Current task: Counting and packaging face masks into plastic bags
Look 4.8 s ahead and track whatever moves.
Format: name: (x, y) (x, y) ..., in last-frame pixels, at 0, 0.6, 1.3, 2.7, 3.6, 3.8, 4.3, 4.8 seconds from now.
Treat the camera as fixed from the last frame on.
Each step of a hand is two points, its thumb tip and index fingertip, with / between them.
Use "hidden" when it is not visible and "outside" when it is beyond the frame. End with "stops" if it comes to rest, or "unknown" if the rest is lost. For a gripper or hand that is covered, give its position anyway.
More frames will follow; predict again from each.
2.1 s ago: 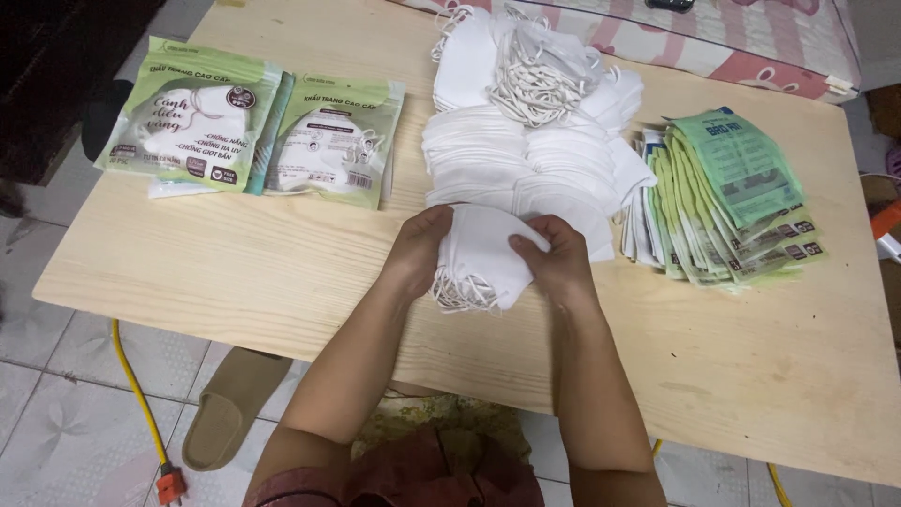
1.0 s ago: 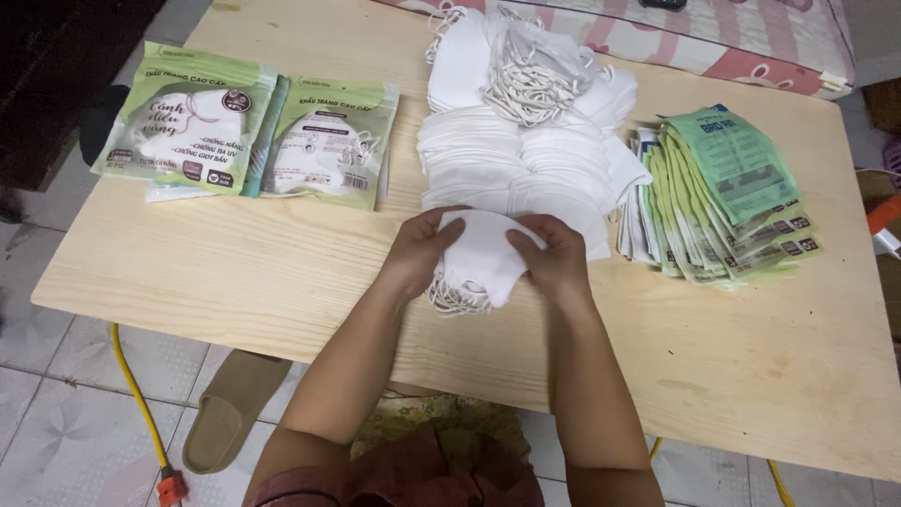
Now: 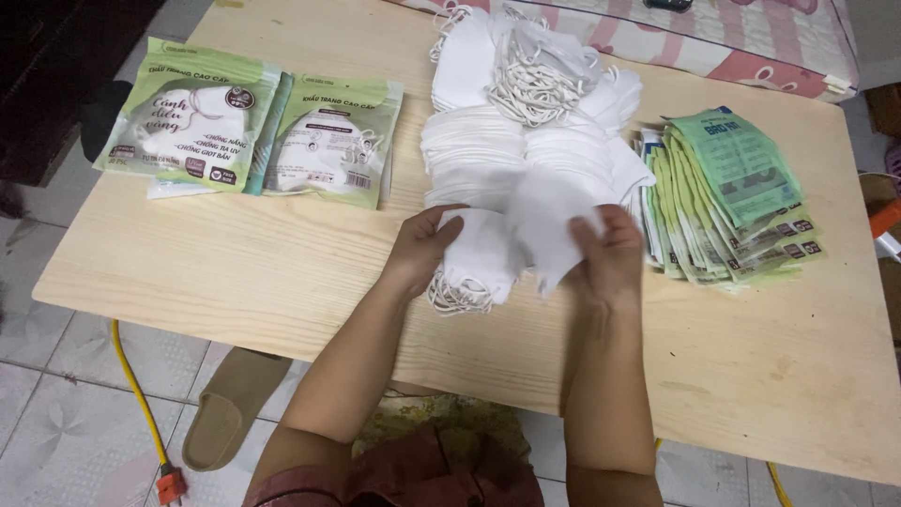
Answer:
single white face mask: (549, 225) (494, 253) hidden hidden hidden hidden hidden hidden
single white face mask: hidden (550, 217) (569, 215) (493, 252) hidden hidden hidden hidden
single white face mask: hidden hidden hidden hidden (550, 205) (550, 210) (596, 189) (495, 256)
right hand: (570, 215)/(591, 212) (563, 216)/(589, 195) (610, 206)/(618, 209) (589, 210)/(589, 211) (560, 214)/(568, 212) (555, 221)/(588, 189) (636, 212)/(649, 214) (514, 238)/(524, 225)

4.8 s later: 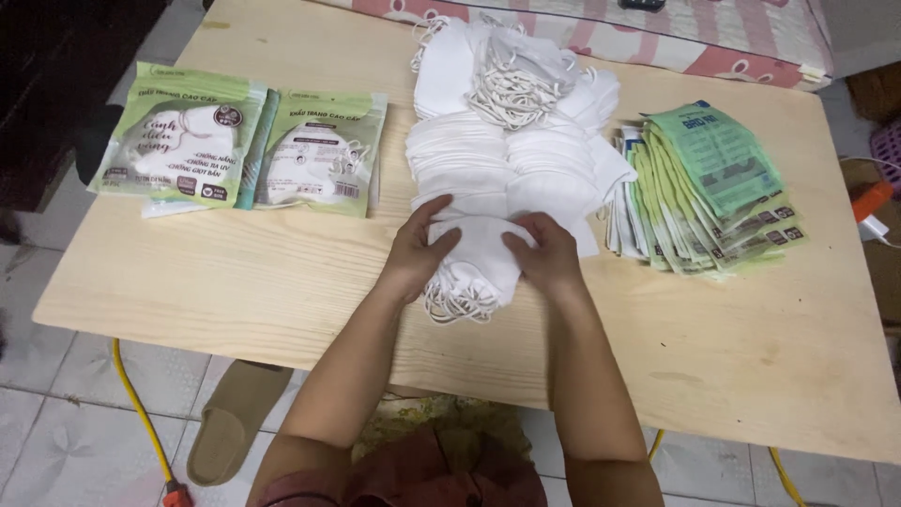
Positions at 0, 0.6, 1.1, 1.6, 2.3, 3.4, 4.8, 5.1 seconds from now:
stack of white face masks: (476, 266) (486, 322) (504, 256) (514, 306) (524, 337) (510, 304) (479, 316) (478, 318)
left hand: (457, 231)/(447, 197) (465, 270)/(475, 261) (466, 220)/(477, 218) (475, 280)/(484, 263) (447, 267)/(466, 261) (509, 313)/(508, 264) (448, 258)/(460, 279) (448, 255)/(461, 275)
right hand: (499, 238)/(509, 224) (489, 313)/(501, 294) (502, 273)/(519, 227) (510, 306)/(520, 285) (546, 321)/(546, 298) (522, 324)/(530, 305) (508, 314)/(501, 291) (506, 327)/(503, 304)

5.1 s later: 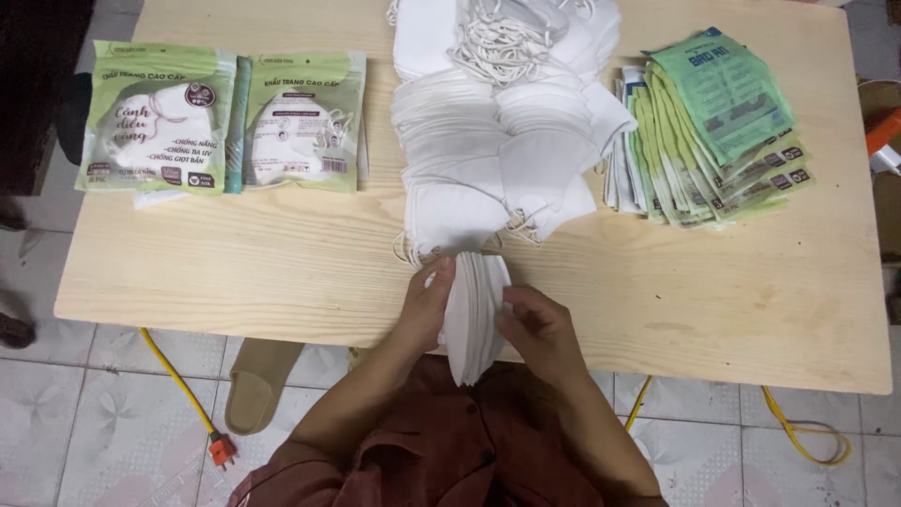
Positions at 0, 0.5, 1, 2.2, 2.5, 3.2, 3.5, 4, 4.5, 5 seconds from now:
right hand: (502, 320)/(498, 299) (508, 314)/(499, 293) (497, 325)/(498, 296) (498, 317)/(494, 288) (490, 328)/(493, 293) (503, 316)/(502, 286) (513, 305)/(509, 269) (499, 322)/(499, 288) (501, 313)/(496, 282) (506, 311)/(497, 281)

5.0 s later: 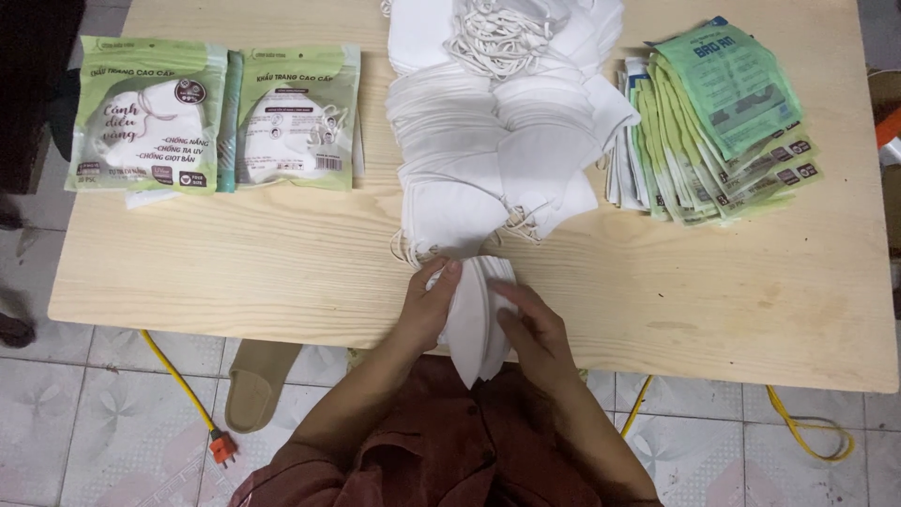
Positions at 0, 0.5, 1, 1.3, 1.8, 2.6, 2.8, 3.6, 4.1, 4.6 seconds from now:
stack of white face masks: (477, 317) (480, 318) (482, 318) (467, 317) (396, 311) (396, 315) (392, 315) (368, 314) (361, 322) (421, 333)
teal Bao An plastic bag: (728, 86) (728, 86) (728, 86) (728, 86) (732, 81) (727, 82) (723, 81) (666, 112) (554, 156) (468, 209)
light green clear-window plastic bag: hidden hidden hidden hidden hidden hidden hidden (579, 153) (605, 145) (605, 145)
left hand: (452, 259)/(460, 273) (454, 258)/(460, 272) (496, 296)/(484, 280) (471, 288)/(462, 267) (390, 279)/(393, 251) (390, 287)/(397, 259) (386, 288)/(394, 258) (362, 286)/(364, 259) (356, 288)/(358, 251) (428, 316)/(416, 299)
right hand: (505, 311)/(496, 281) (508, 313)/(507, 279) (506, 312)/(515, 271) (585, 250)/(600, 252) (705, 161)/(707, 157) (690, 167)/(700, 162) (697, 160)/(702, 162) (700, 198)/(711, 183) (524, 257)/(524, 249) (440, 340)/(427, 294)

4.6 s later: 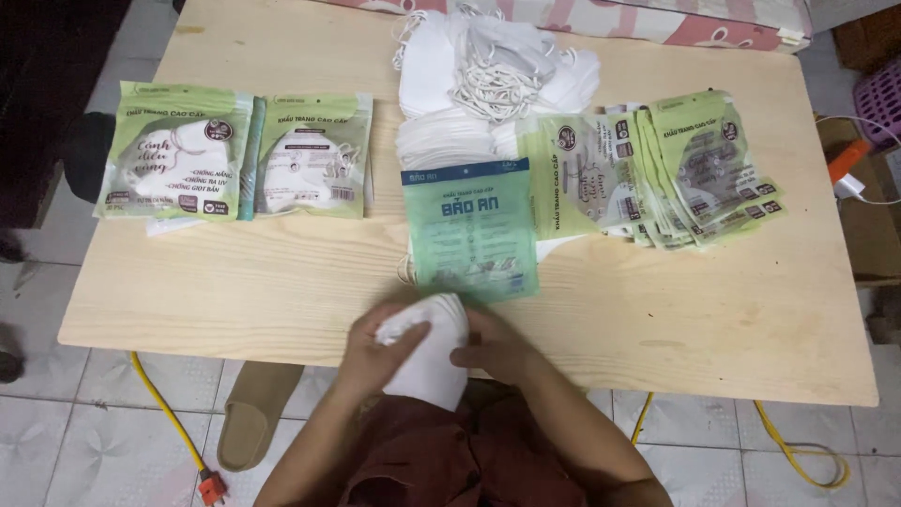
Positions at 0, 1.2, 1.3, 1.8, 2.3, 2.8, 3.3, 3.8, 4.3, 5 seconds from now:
stack of white face masks: (427, 348) (583, 319) (583, 320) (592, 321) (592, 323) (606, 312) (594, 315) (576, 308) (554, 314) (524, 320)
teal Bao An plastic bag: (470, 231) (477, 242) (477, 241) (479, 244) (375, 227) (489, 237) (487, 233) (486, 253) (470, 276) (481, 284)
left hand: (434, 330)/(422, 315) (482, 199)/(476, 177) (478, 199)/(470, 180) (438, 212)/(431, 213) (370, 268)/(385, 259) (516, 310)/(512, 298) (501, 299)/(505, 276) (525, 318)/(524, 286) (510, 316)/(521, 281) (519, 343)/(543, 311)
right hand: (444, 355)/(431, 312) (594, 317)/(604, 303) (595, 319)/(604, 304) (603, 322)/(611, 306) (604, 324)/(614, 307) (612, 318)/(630, 310) (609, 320)/(613, 309) (582, 328)/(590, 303) (551, 336)/(554, 317) (528, 331)/(532, 342)

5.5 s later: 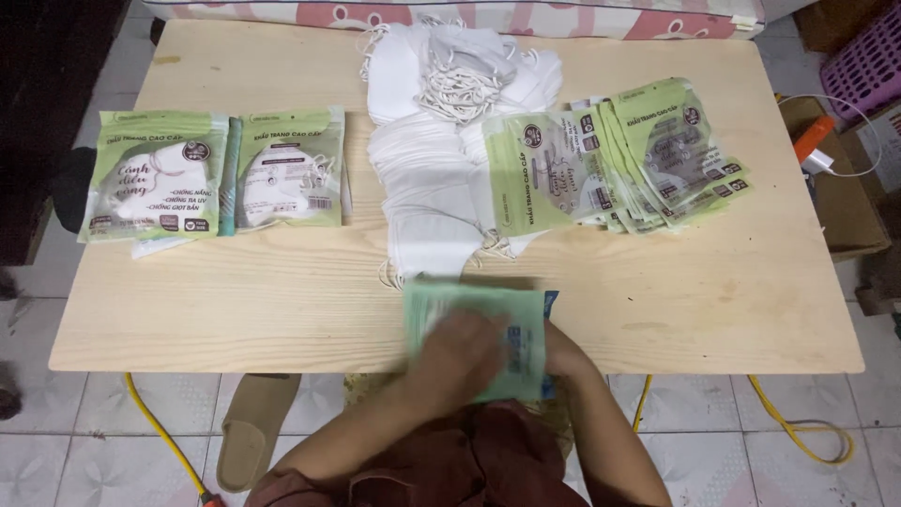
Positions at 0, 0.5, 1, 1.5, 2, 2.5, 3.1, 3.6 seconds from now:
teal Bao An plastic bag: (480, 335) (476, 336) (465, 331) (485, 296) (431, 246) (329, 133) (271, 163) (271, 163)
left hand: (504, 348)/(507, 326) (445, 310)/(452, 308) (432, 294)/(440, 296) (417, 314)/(423, 314) (410, 300)/(400, 318) (335, 154)/(333, 168) (361, 281)/(341, 261) (354, 276)/(340, 259)
right hand: (505, 315)/(505, 314) (562, 293)/(565, 284) (513, 312)/(515, 310) (543, 268)/(538, 267) (518, 267)/(511, 258) (508, 282)/(502, 267) (526, 228)/(556, 208) (539, 210)/(552, 194)

